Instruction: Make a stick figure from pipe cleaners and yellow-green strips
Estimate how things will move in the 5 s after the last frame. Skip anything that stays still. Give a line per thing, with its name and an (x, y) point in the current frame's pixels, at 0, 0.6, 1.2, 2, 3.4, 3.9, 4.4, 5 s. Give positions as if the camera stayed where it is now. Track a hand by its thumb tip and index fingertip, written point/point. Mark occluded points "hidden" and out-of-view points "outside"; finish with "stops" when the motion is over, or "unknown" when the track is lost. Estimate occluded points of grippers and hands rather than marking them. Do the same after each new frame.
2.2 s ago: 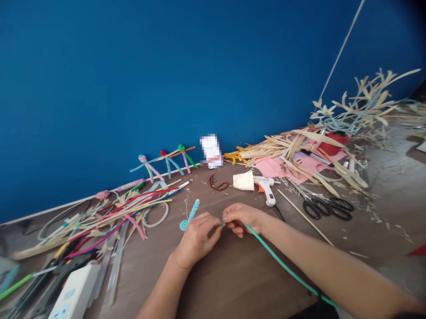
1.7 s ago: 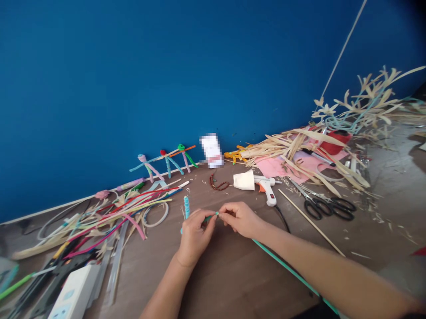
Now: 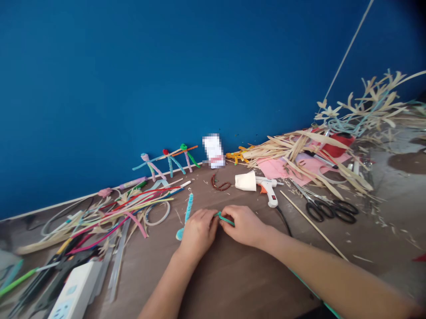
blue and green pipe cleaner figure: (217, 215) (220, 219) (223, 222) (215, 222) (213, 218) (215, 215) (215, 215) (202, 205)
left hand: (217, 218)/(219, 215) (218, 223)/(218, 227) (221, 226)/(222, 229) (218, 224)/(218, 225) (218, 219)/(220, 220) (217, 217)/(221, 215) (218, 215)/(224, 211) (202, 207)/(206, 204)
right hand: (224, 222)/(224, 221) (226, 222)/(226, 224) (223, 217)/(230, 223) (223, 218)/(225, 221) (221, 217)/(223, 217) (221, 215)/(224, 218) (222, 214)/(223, 218) (216, 220)/(217, 226)

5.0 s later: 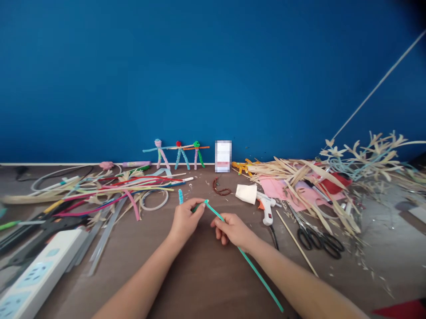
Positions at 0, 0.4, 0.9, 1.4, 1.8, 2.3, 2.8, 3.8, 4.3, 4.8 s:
blue and green pipe cleaner figure: (204, 203) (203, 202) (207, 209) (211, 211) (209, 213) (214, 211) (215, 217) (211, 210) stops
left hand: (204, 204)/(207, 202) (202, 204)/(206, 203) (205, 210)/(210, 209) (208, 213)/(210, 214) (208, 216)/(209, 214) (208, 218)/(208, 221) (213, 218)/(215, 220) (209, 212)/(213, 211) (208, 212)/(213, 211) (207, 213)/(213, 216)
right hand: (213, 220)/(212, 227) (212, 212)/(211, 210) (213, 214)/(211, 213) (215, 212)/(213, 213) (215, 213)/(214, 214) (216, 213)/(215, 216) (217, 215)/(221, 216) (213, 213)/(216, 222) (209, 218)/(211, 224) (211, 222)/(214, 227)

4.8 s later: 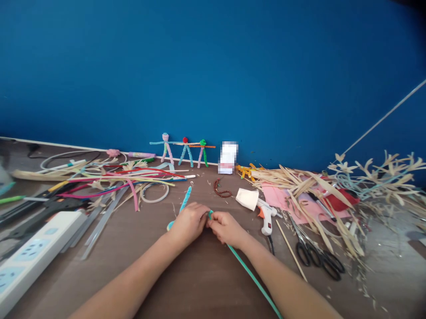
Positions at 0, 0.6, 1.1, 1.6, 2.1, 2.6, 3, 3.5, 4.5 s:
blue and green pipe cleaner figure: (209, 214) (213, 214) (214, 219) (214, 213) (210, 210) (210, 211) (210, 213) (214, 217) (216, 205)
left hand: (206, 214)/(211, 217) (207, 216)/(210, 218) (211, 219)/(217, 216) (212, 213)/(215, 213) (209, 211)/(212, 210) (209, 215)/(213, 204) (201, 198)/(199, 189) (209, 207)/(211, 210) (212, 211)/(210, 210)
right hand: (208, 223)/(211, 228) (217, 213)/(216, 216) (216, 214)/(221, 217) (216, 212)/(215, 210) (213, 213)/(212, 211) (215, 209)/(216, 212) (223, 202)/(225, 205) (228, 202)/(227, 204) (232, 199)/(231, 200)

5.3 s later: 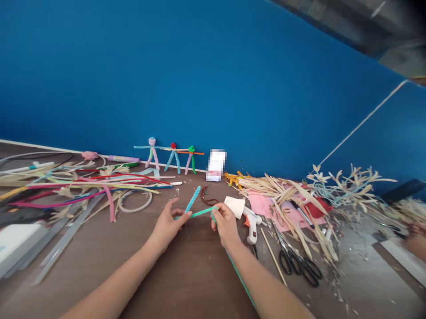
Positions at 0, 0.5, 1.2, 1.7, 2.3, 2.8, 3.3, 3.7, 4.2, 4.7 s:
blue and green pipe cleaner figure: (202, 213) (200, 218) (194, 219) (195, 216) (196, 221) (201, 225) (198, 219) (195, 219) (195, 217) (198, 227)
left hand: (191, 211)/(180, 199) (195, 221)/(201, 210) (194, 222)/(201, 217) (191, 219)/(196, 217) (191, 223)/(196, 222) (195, 227)/(199, 227) (193, 222)/(198, 220) (191, 222)/(191, 222) (189, 219)/(192, 221) (192, 227)/(193, 232)
right hand: (213, 208)/(213, 211) (202, 218)/(201, 220) (198, 225)/(200, 221) (198, 229)/(196, 229) (201, 227)/(197, 227) (202, 220)/(203, 220) (198, 223)/(199, 228) (198, 229)/(194, 229) (196, 229)/(192, 232) (202, 224)/(200, 227)

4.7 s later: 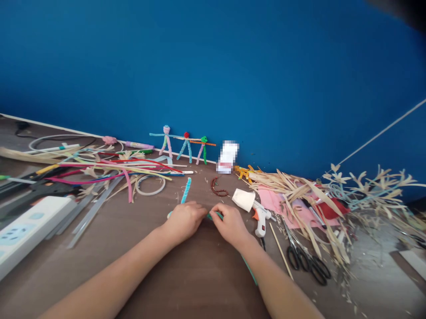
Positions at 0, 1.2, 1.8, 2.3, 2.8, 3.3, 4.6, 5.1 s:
blue and green pipe cleaner figure: (209, 215) (208, 213) (207, 205) (209, 206) (212, 213) (211, 210) (209, 205) (214, 215)
left hand: (203, 214)/(203, 219) (203, 213)/(205, 216) (205, 207)/(208, 207) (205, 208)/(209, 206) (208, 214)/(209, 216) (208, 211)/(209, 208) (204, 207)/(206, 206) (209, 216)/(210, 216)

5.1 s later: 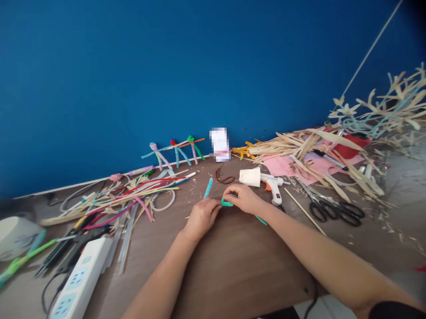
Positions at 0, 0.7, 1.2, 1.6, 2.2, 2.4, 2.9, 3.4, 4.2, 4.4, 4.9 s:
blue and green pipe cleaner figure: (224, 204) (221, 203) (220, 201) (218, 204) (223, 206) (220, 201) (213, 201) (216, 207) (211, 206) (211, 204) (214, 202)
left hand: (220, 206)/(222, 206) (217, 206)/(218, 207) (217, 205)/(218, 199) (215, 206)/(217, 199) (220, 209)/(221, 198) (217, 206)/(216, 194) (214, 201)/(205, 187) (211, 202)/(217, 197) (215, 200)/(214, 206) (215, 200)/(215, 202) (211, 205)/(213, 207)
right hand: (225, 198)/(224, 200) (223, 203)/(223, 206) (223, 204)/(226, 208) (222, 207)/(221, 208) (223, 200)/(227, 204) (224, 201)/(220, 201) (220, 197)/(216, 196) (225, 190)/(220, 191) (220, 200)/(213, 200) (219, 202)/(215, 205) (220, 209)/(219, 209)

